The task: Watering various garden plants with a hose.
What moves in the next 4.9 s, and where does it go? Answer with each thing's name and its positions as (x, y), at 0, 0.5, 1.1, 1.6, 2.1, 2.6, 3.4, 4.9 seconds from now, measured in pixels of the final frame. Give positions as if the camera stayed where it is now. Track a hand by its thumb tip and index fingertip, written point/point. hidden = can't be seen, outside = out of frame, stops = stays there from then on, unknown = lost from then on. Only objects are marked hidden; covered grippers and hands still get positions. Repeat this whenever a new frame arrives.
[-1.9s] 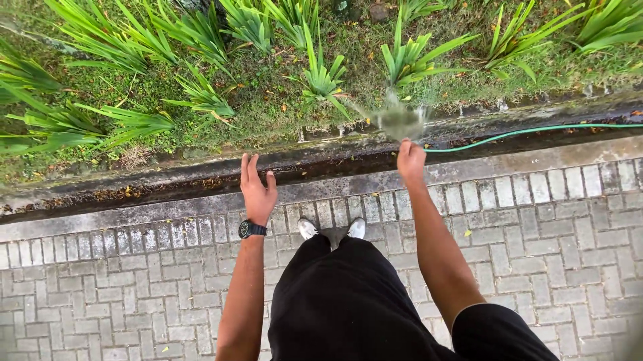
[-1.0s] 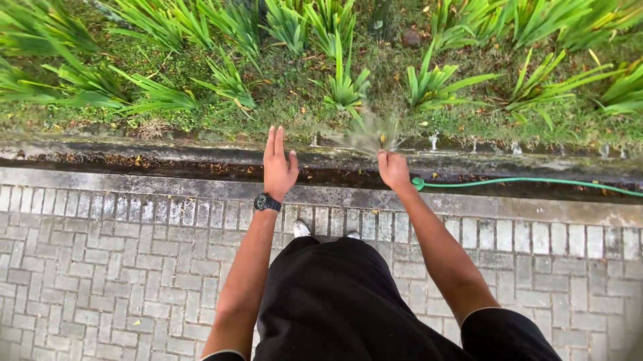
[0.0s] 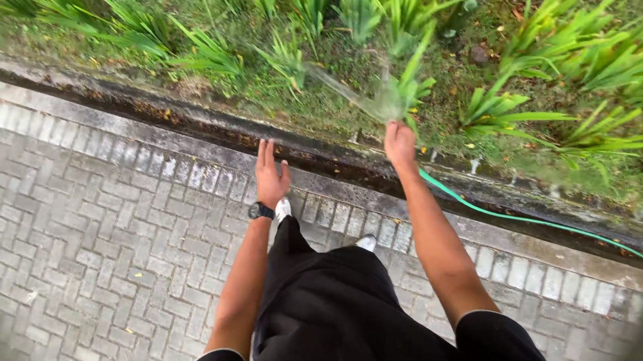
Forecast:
green garden hose: (507, 218) (340, 142) (395, 243) (397, 233) (305, 178) (277, 164) (347, 205) (360, 200)
left hand: (282, 160)/(269, 139) (173, 117)/(156, 99) (134, 117)/(110, 97) (157, 116)/(137, 95) (136, 92)/(118, 73) (113, 79)/(104, 63) (131, 78)/(116, 59) (171, 65)/(166, 36)
right hand: (391, 120)/(388, 130) (193, 65)/(199, 79) (247, 79)/(253, 92) (286, 71)/(289, 87) (252, 66)/(255, 80) (236, 51)/(239, 69) (306, 64)/(304, 79) (296, 55)/(300, 69)

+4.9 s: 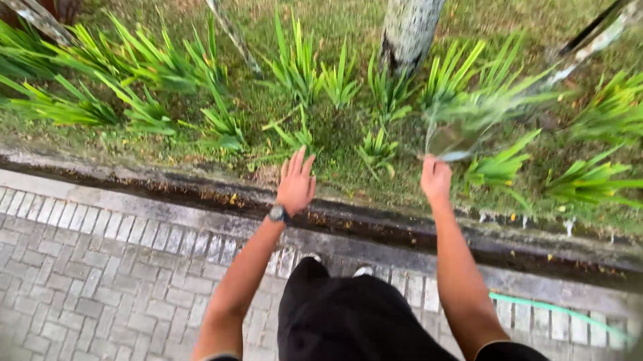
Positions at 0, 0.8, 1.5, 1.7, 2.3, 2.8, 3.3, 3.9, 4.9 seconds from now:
green garden hose: (548, 306) (502, 287) (533, 308) (557, 312) (577, 314) (580, 317) (579, 317) (556, 306) (501, 310)
left hand: (313, 178)/(311, 154) (341, 161)/(355, 136) (342, 189)/(347, 166) (357, 208)/(357, 184) (369, 242)/(359, 223) (366, 252)/(353, 234) (353, 258)/(339, 242) (349, 284)/(335, 266) (276, 250)/(263, 235)
right hand: (429, 156)/(426, 166) (429, 188)/(425, 204) (458, 202)/(450, 215) (480, 210)/(471, 223) (456, 216)/(448, 229) (444, 218)/(441, 234) (449, 209)/(446, 223) (458, 200)/(455, 213) (385, 192)/(383, 202)

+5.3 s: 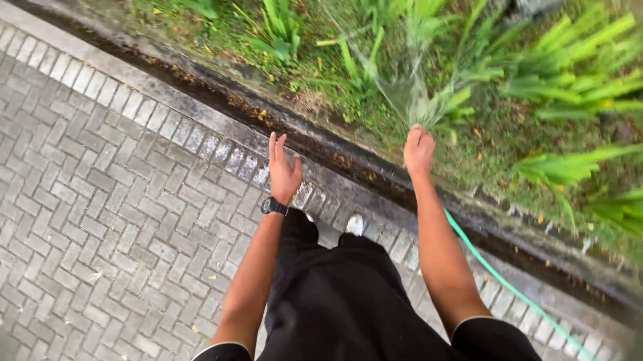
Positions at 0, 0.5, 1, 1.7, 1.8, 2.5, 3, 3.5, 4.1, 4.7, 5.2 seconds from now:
green garden hose: (502, 281) (401, 134) (349, 109) (405, 188) (399, 186) (419, 202) (323, 139) hidden hidden (273, 161) (327, 198)
left hand: (294, 156)/(283, 135) (182, 96)/(161, 78) (134, 67)/(110, 50) (157, 73)/(137, 51) (163, 77)/(143, 55) (183, 71)/(167, 48) (121, 38)/(103, 16) outside (9, 13)/outside (120, 10)/outside (193, 28)/(189, 2)
right hand: (416, 128)/(410, 139) (280, 1)/(286, 24) outside (334, 76)/(331, 92) (333, 77)/(329, 93) (342, 61)/(339, 78) (232, 12)/(239, 35) outside outside (293, 60)/(293, 72) (352, 119)/(346, 127)

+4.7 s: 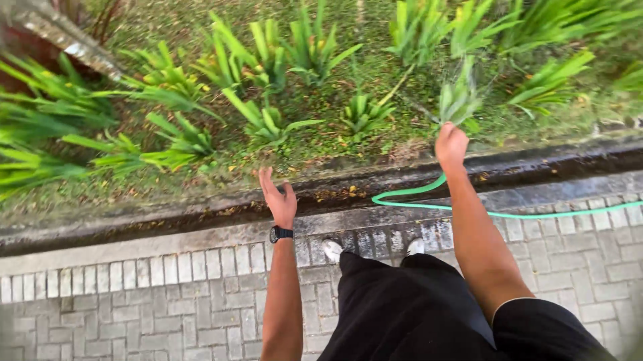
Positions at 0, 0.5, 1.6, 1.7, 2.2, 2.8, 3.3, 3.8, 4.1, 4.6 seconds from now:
green garden hose: (497, 215) (561, 213) (582, 205) (588, 203) (538, 203) (527, 195) (559, 192) (559, 199) (556, 202) (546, 207)
left hand: (284, 181)/(269, 167) (378, 151)/(368, 134) (403, 176)/(397, 158) (409, 179)/(405, 162) (408, 178)/(406, 166) (409, 224)/(403, 211) (413, 208)/(405, 196) (408, 202)/(399, 191) (402, 211)/(392, 202) (399, 224)/(389, 214)
right hand: (447, 121)/(442, 132) (529, 133)/(517, 144) (509, 183)/(506, 195) (519, 175)/(513, 188) (562, 135)/(547, 144) (527, 120)/(529, 127) (523, 126)/(520, 120) (511, 133)/(510, 124) (503, 139)/(501, 130) (494, 150)/(492, 141)

